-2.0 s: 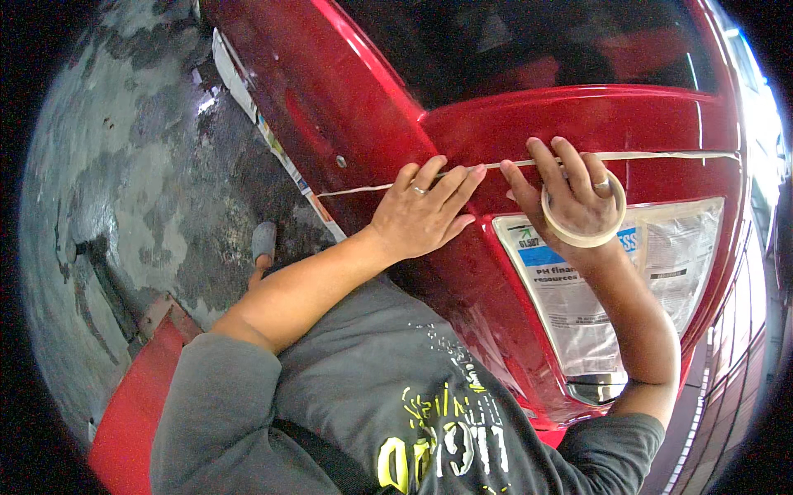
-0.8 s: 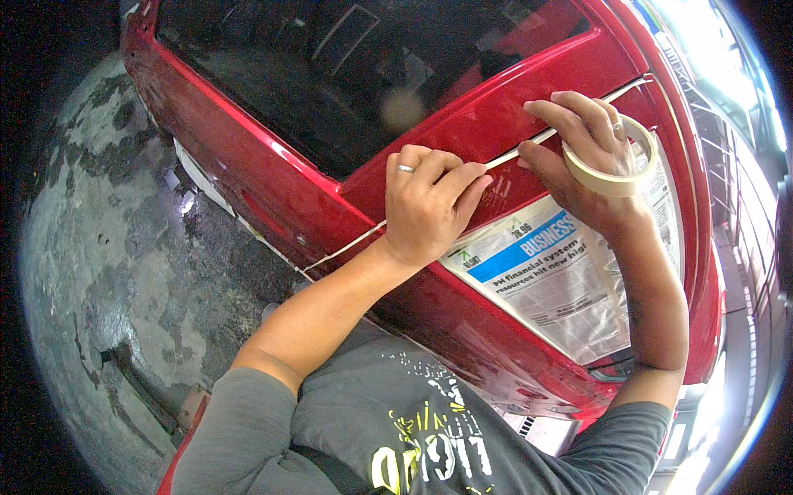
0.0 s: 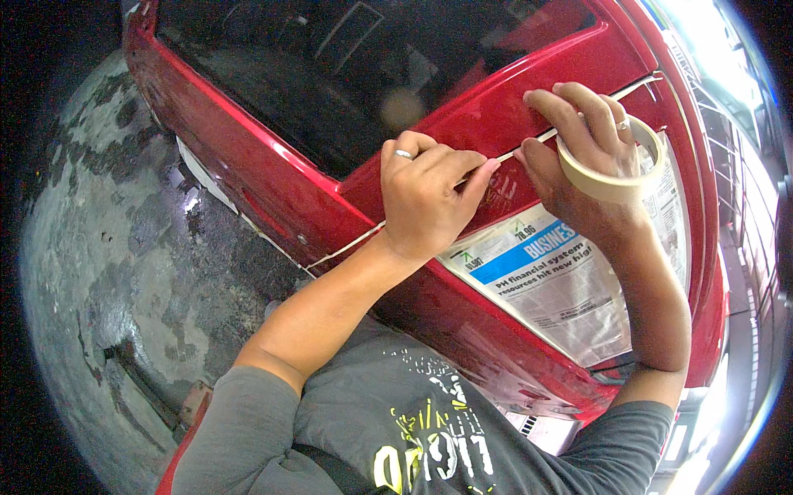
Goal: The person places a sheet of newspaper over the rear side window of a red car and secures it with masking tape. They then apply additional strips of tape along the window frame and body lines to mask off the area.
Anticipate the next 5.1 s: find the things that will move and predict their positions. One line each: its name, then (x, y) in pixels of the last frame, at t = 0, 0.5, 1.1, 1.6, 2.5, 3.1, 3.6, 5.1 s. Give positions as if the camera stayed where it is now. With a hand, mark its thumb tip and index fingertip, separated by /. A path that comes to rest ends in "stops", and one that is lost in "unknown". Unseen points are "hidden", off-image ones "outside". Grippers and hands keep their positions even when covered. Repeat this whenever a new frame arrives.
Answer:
masking tape roll: (610, 158) (638, 148) (606, 192) (669, 194) (656, 105) (647, 81) (689, 143) (679, 43)
left hand: (490, 166)/(480, 166) (474, 163)/(456, 155) (461, 214)/(467, 176) (475, 218)/(474, 163) (537, 137)/(527, 134) (517, 122)/(489, 122) (544, 104)/(509, 59) (590, 88)/(576, 89)
right hand: (536, 152)/(539, 139) (540, 140)/(552, 123) (516, 186)/(505, 146) (589, 161)/(585, 122) (589, 120)/(599, 109) (580, 107)/(586, 67) (638, 110)/(639, 101) (626, 77)/(629, 71)

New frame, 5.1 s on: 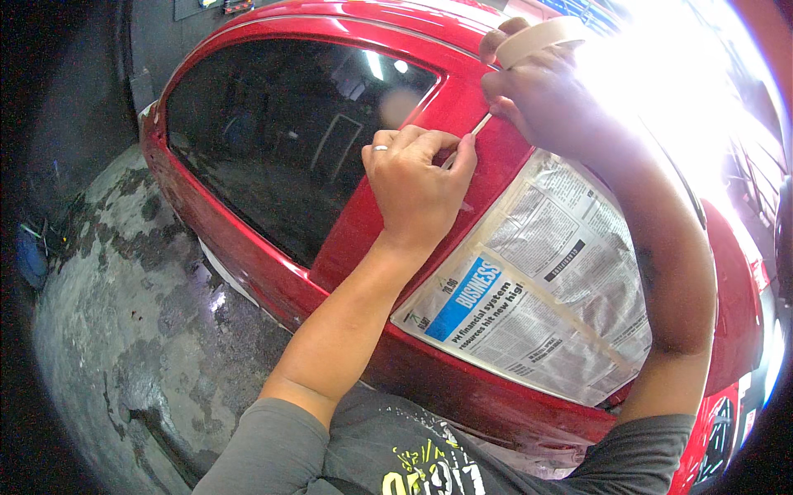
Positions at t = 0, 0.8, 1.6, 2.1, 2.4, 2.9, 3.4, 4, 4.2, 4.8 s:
masking tape roll: (543, 41) (615, 33) (559, 56) (666, 65) (723, 195) (558, 166) (550, 176) (519, 213) (513, 227) (542, 368)
left hand: (465, 139)/(453, 146) (472, 117)/(438, 96) (480, 111)/(449, 77) (482, 74)/(435, 19) (485, 78)/(462, 15) (466, 234)/(441, 172) (465, 250)/(433, 179) (434, 285)/(412, 217) (430, 282)/(412, 223) (407, 294)/(416, 224)
right hand: (507, 108)/(507, 101) (528, 67)/(533, 50) (508, 103)/(508, 87) (615, 31)/(620, 28) (629, 126)/(637, 110) (489, 188)/(470, 147) (480, 211)/(459, 150) (456, 238)/(428, 195) (448, 249)/(421, 203) (468, 322)/(511, 283)

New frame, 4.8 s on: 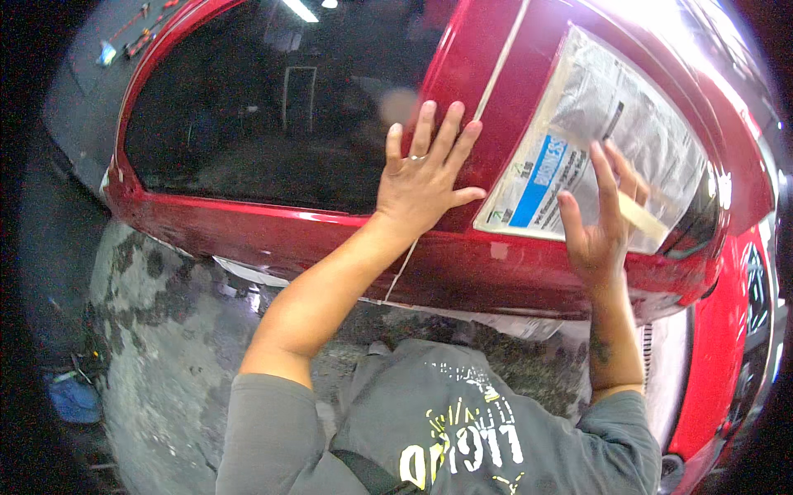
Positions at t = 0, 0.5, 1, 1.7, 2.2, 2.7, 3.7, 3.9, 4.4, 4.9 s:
masking tape roll: (637, 213) (588, 337) (467, 387) (564, 207) (547, 134) (576, 189) (567, 192) (595, 136) (582, 84) hidden
strip of masking tape: hidden hidden hidden hidden hidden hidden (516, 189) (538, 125) (523, 66) (494, 51)
left hand: (475, 198)/(465, 127) (429, 255)/(424, 197) (447, 225)/(450, 161) (495, 54)/(494, 21) (515, 158)/(536, 112) (544, 221)/(554, 184) (502, 192)/(498, 177) (503, 114)/(493, 114) (477, 52)/(463, 52) (488, 18)/(471, 9)
right hand: (559, 196)/(588, 148) (540, 319)/(559, 297) (454, 385)/(477, 355) (531, 236)/(555, 210) (515, 166)/(531, 131) (536, 222)/(558, 183) (534, 225)/(554, 184) (587, 135)/(599, 96) (587, 77)/(579, 48) (747, 139)/(751, 129)

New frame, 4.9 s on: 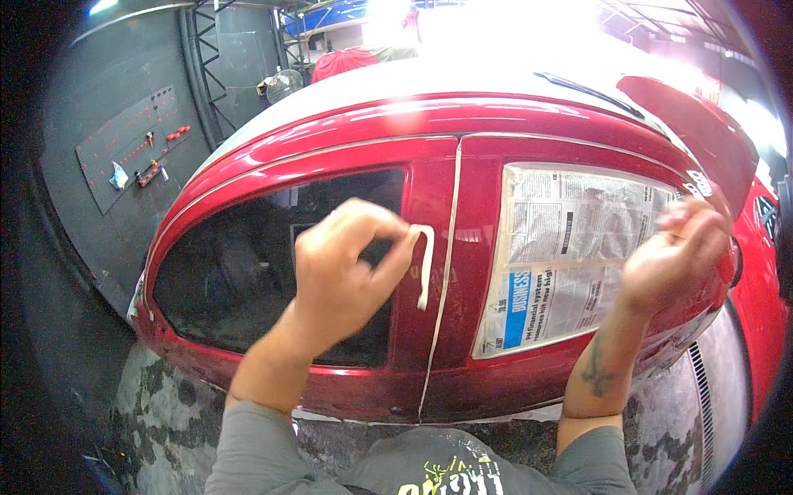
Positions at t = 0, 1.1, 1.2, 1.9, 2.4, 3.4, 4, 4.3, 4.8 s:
masking tape roll: hidden (535, 93) (535, 93) (536, 95) (536, 96) (534, 98) (552, 94) (583, 97) (564, 114)
strip of masking tape: (428, 257) (450, 128) (451, 129) (453, 132) (451, 134) (450, 131) (474, 130) (481, 132) (485, 133)
left hand: (418, 225)/(402, 226) (414, 128)/(410, 124) (414, 129)/(410, 124) (415, 135)/(409, 131) (417, 137)/(412, 132) (424, 127)/(432, 95) (456, 132)/(510, 88) (462, 131)/(521, 94) (479, 127)/(504, 79)
right hand: (683, 200)/(690, 173) (491, 121)/(485, 114) (491, 121)/(485, 114) (491, 127)/(487, 124) (487, 129)/(487, 127) (480, 129)/(486, 124) (498, 122)/(502, 109) (528, 117)/(533, 102) (495, 134)/(504, 126)

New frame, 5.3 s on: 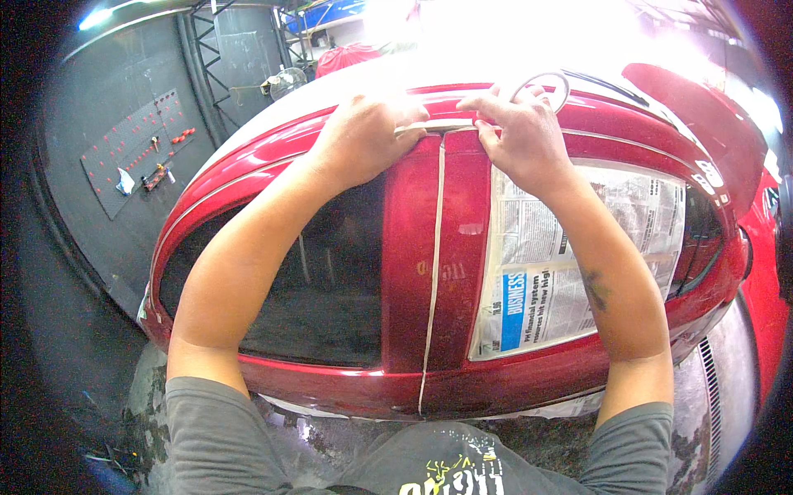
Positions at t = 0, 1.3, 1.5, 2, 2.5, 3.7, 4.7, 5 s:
masking tape roll: (539, 94) (516, 83) (512, 83) (505, 86) (501, 89) (589, 115) (525, 110) (560, 114)
strip of masking tape: (442, 124) (436, 128) (435, 128) (436, 130) (435, 131) (434, 131) (461, 130) (446, 128)
left hand: (419, 133)/(418, 118) (411, 133)/(408, 126) (416, 133)/(413, 126) (410, 134)/(413, 129) (405, 141)/(419, 130) (385, 135)/(386, 123) (441, 147)/(460, 131) (435, 160)/(450, 128)
right hand: (479, 119)/(470, 104) (459, 124)/(459, 116) (459, 126)/(459, 119) (461, 125)/(455, 121) (456, 126)/(446, 124) (510, 124)/(504, 115) (497, 141)/(484, 129) (499, 145)/(473, 115)

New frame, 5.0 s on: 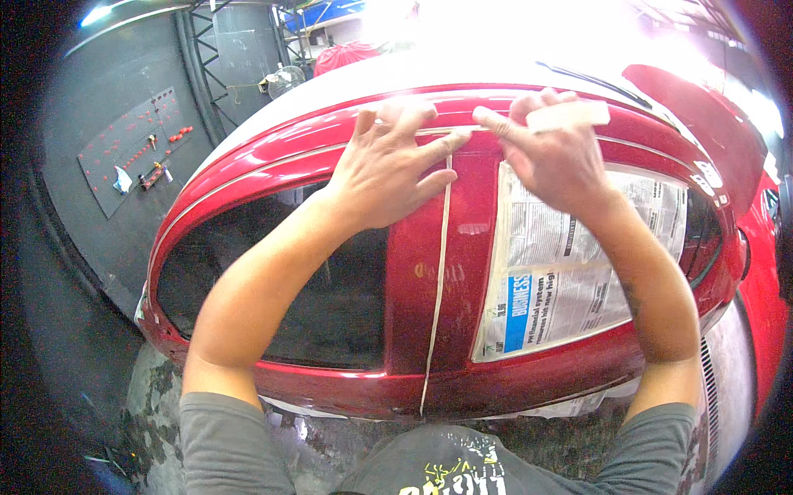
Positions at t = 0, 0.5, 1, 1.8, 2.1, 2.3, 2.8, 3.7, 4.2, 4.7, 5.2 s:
masking tape roll: (567, 116) (517, 100) (502, 115) (572, 130) (566, 132) (563, 143) (549, 133) (526, 270) (519, 300) (496, 327) (540, 249)
left hand: (442, 161)/(457, 128) (384, 137)/(384, 127) (395, 176)/(403, 141) (426, 184)/(438, 128) (451, 169)/(460, 125) (448, 191)/(464, 132) (419, 183)/(434, 126) (493, 301)/(503, 259) (496, 330)/(503, 305) (467, 342)/(473, 324) (441, 287)/(429, 286)
right hand: (506, 146)/(480, 115) (456, 139)/(442, 128) (449, 148)/(422, 136) (506, 158)/(494, 119) (495, 156)/(487, 123) (493, 167)/(482, 133) (477, 167)/(463, 119) (502, 303)/(575, 222) (497, 336)/(543, 272) (482, 358)/(505, 293) (551, 255)/(555, 229)

